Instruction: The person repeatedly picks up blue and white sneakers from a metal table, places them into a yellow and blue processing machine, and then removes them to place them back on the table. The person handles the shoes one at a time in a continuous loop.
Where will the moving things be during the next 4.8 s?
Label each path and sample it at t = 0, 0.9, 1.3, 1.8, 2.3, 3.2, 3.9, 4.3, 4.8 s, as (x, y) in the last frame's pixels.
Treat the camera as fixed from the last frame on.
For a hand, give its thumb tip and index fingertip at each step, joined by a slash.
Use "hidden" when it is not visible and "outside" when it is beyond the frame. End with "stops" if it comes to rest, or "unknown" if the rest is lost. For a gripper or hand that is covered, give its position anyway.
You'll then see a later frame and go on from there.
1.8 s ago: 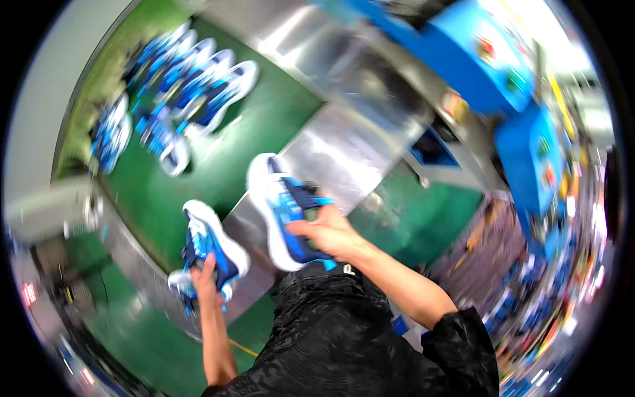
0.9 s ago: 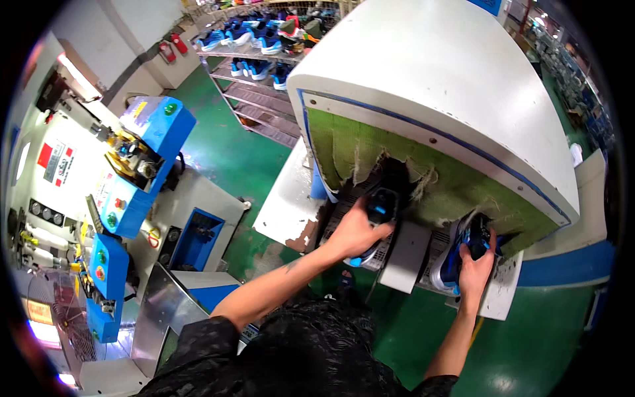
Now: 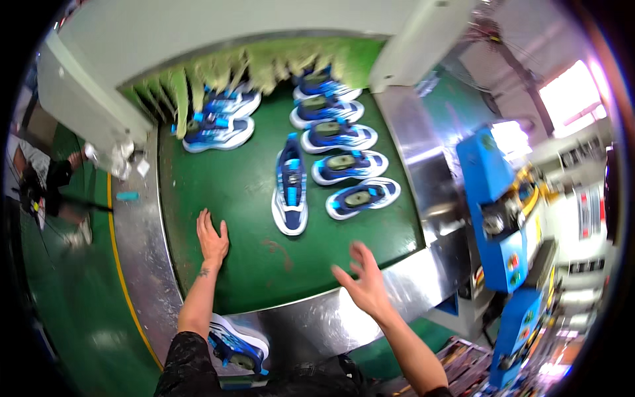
blue and white sneaker: (290, 186) (407, 319) (456, 388) outside (482, 393) outside outside outside hidden
left hand: (221, 223)/(209, 213) (429, 338)/(422, 325) (471, 370)/(461, 367) (465, 395)/outside (491, 385)/(479, 392) outside outside unknown
right hand: (336, 271)/(354, 245) (412, 388)/(449, 356) (479, 393)/(482, 387) outside outside outside outside outside outside

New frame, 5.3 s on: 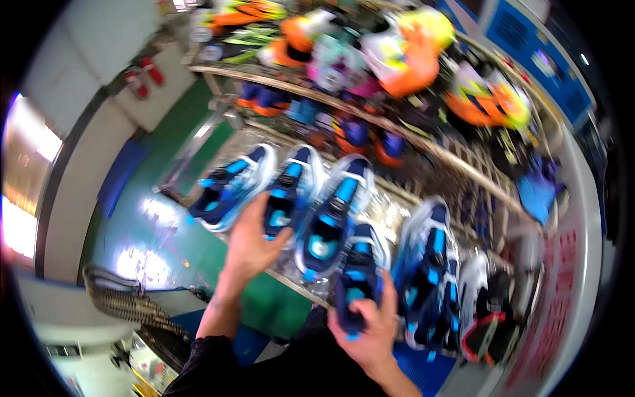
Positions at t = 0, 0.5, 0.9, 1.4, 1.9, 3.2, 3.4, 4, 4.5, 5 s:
blue and white sneaker: (361, 276) (366, 252) (366, 252) hidden hidden hidden hidden hidden hidden hidden
left hand: (284, 231)/(264, 195) (238, 271)/(234, 250) outside outside outside outside unknown
right hand: (336, 314)/(357, 307) (329, 322)/(344, 307) outside unknown

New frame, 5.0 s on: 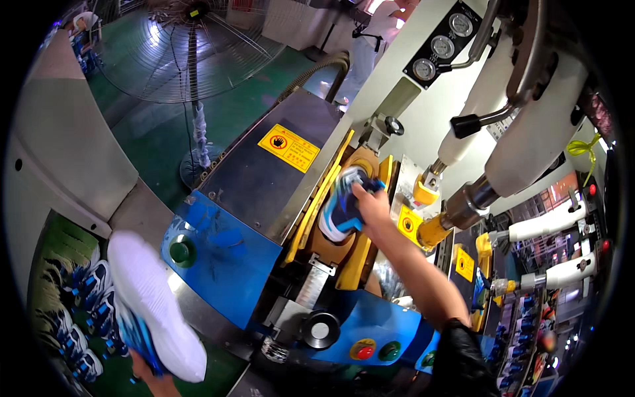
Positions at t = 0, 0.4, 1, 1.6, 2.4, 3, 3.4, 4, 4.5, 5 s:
blue and white sneaker: (346, 204) (328, 196) (341, 188) (341, 188) (341, 188) (341, 188) (341, 188) hidden hidden hidden
blue and white sneaker: (154, 308) (178, 362) outside outside stops
blue and white sneaker: (87, 365) (87, 365) (87, 365) (87, 365) outside outside (434, 361) (448, 357) (460, 265) (441, 263)
blue and white sneaker: hidden hidden hidden hidden hidden (471, 279) (471, 279) (453, 268) (411, 391) outside
left hand: (128, 351)/(131, 323) (174, 388)/(172, 376) outside outside outside outside (449, 392)/(444, 374) (464, 268)/(456, 251) outside outside
right hand: (358, 184)/(358, 186) (324, 188)/(350, 174) (371, 357)/(382, 329) outside outside/(112, 387) outside (453, 383)/(446, 373) (461, 379)/(464, 373) (479, 264)/(477, 261) (460, 273)/(471, 264)

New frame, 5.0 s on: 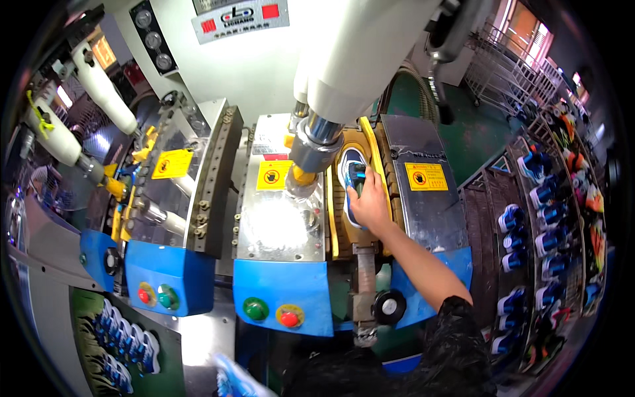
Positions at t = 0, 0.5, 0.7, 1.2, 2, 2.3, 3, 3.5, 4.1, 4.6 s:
blue and white sneaker: (354, 184) (374, 187) (374, 187) hidden hidden hidden hidden hidden hidden hidden
blue and white sneaker: (238, 379) (239, 359) outside outside outside hidden hidden hidden hidden hidden
blue and white sneaker: (149, 351) (149, 351) (149, 351) (149, 351) (149, 351) (149, 351) (149, 351) (162, 348) outside outside
left hand: (237, 381)/(239, 373) (219, 369)/(226, 363) outside outside outside unknown
right hand: (352, 188)/(371, 166) (229, 288)/(225, 262) (214, 375)/(203, 362) outside/(247, 375) outside unknown

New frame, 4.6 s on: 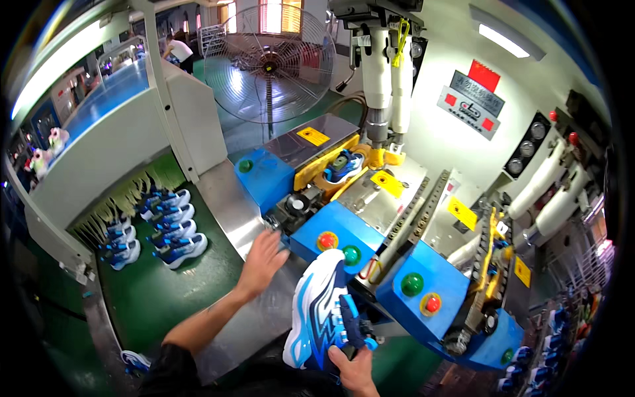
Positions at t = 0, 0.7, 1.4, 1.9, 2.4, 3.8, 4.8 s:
blue and white sneaker: (343, 167) (315, 158) (210, 243) (234, 254) (184, 350) hidden hidden
blue and white sneaker: (322, 313) (335, 196) (349, 175) (361, 163) (361, 163) (361, 163) hidden
blue and white sneaker: (123, 255) (123, 255) (123, 255) (123, 255) (123, 255) (150, 335) (490, 384)
left hand: (284, 256)/(270, 231) (289, 153)/(290, 155) (194, 248)/(196, 248) (205, 265)/(214, 257) (173, 357)/(168, 355) (129, 318)/(157, 310) (498, 272)/(493, 248)
right hand: (330, 348)/(343, 324) (344, 198)/(346, 203) (346, 172)/(363, 170) (343, 269)/(359, 240) (309, 360)/(307, 350) (157, 370)/(140, 329) outside

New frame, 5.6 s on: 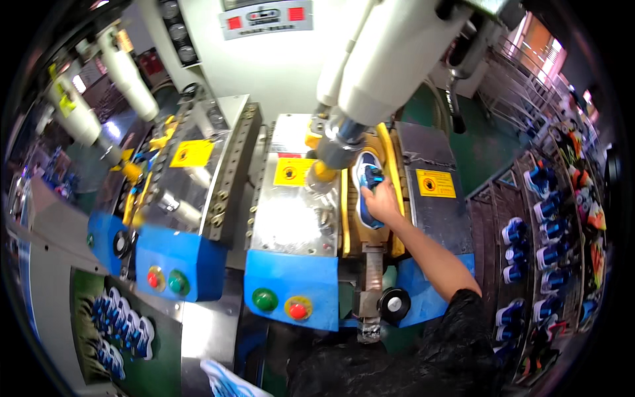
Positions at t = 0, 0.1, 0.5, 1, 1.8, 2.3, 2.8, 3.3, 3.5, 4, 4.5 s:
blue and white sneaker: (233, 382) (225, 377) (249, 346) (238, 363) (216, 383) outside hidden hidden hidden hidden hidden
left hand: (235, 382)/(234, 372) (238, 375)/(239, 369) (231, 357)/(237, 353) (224, 373)/(230, 369) outside outside unknown
right hand: (362, 190)/(383, 182) (368, 187)/(388, 176) (363, 206)/(378, 185) (219, 337)/(212, 323) outside/(214, 382) outside unknown

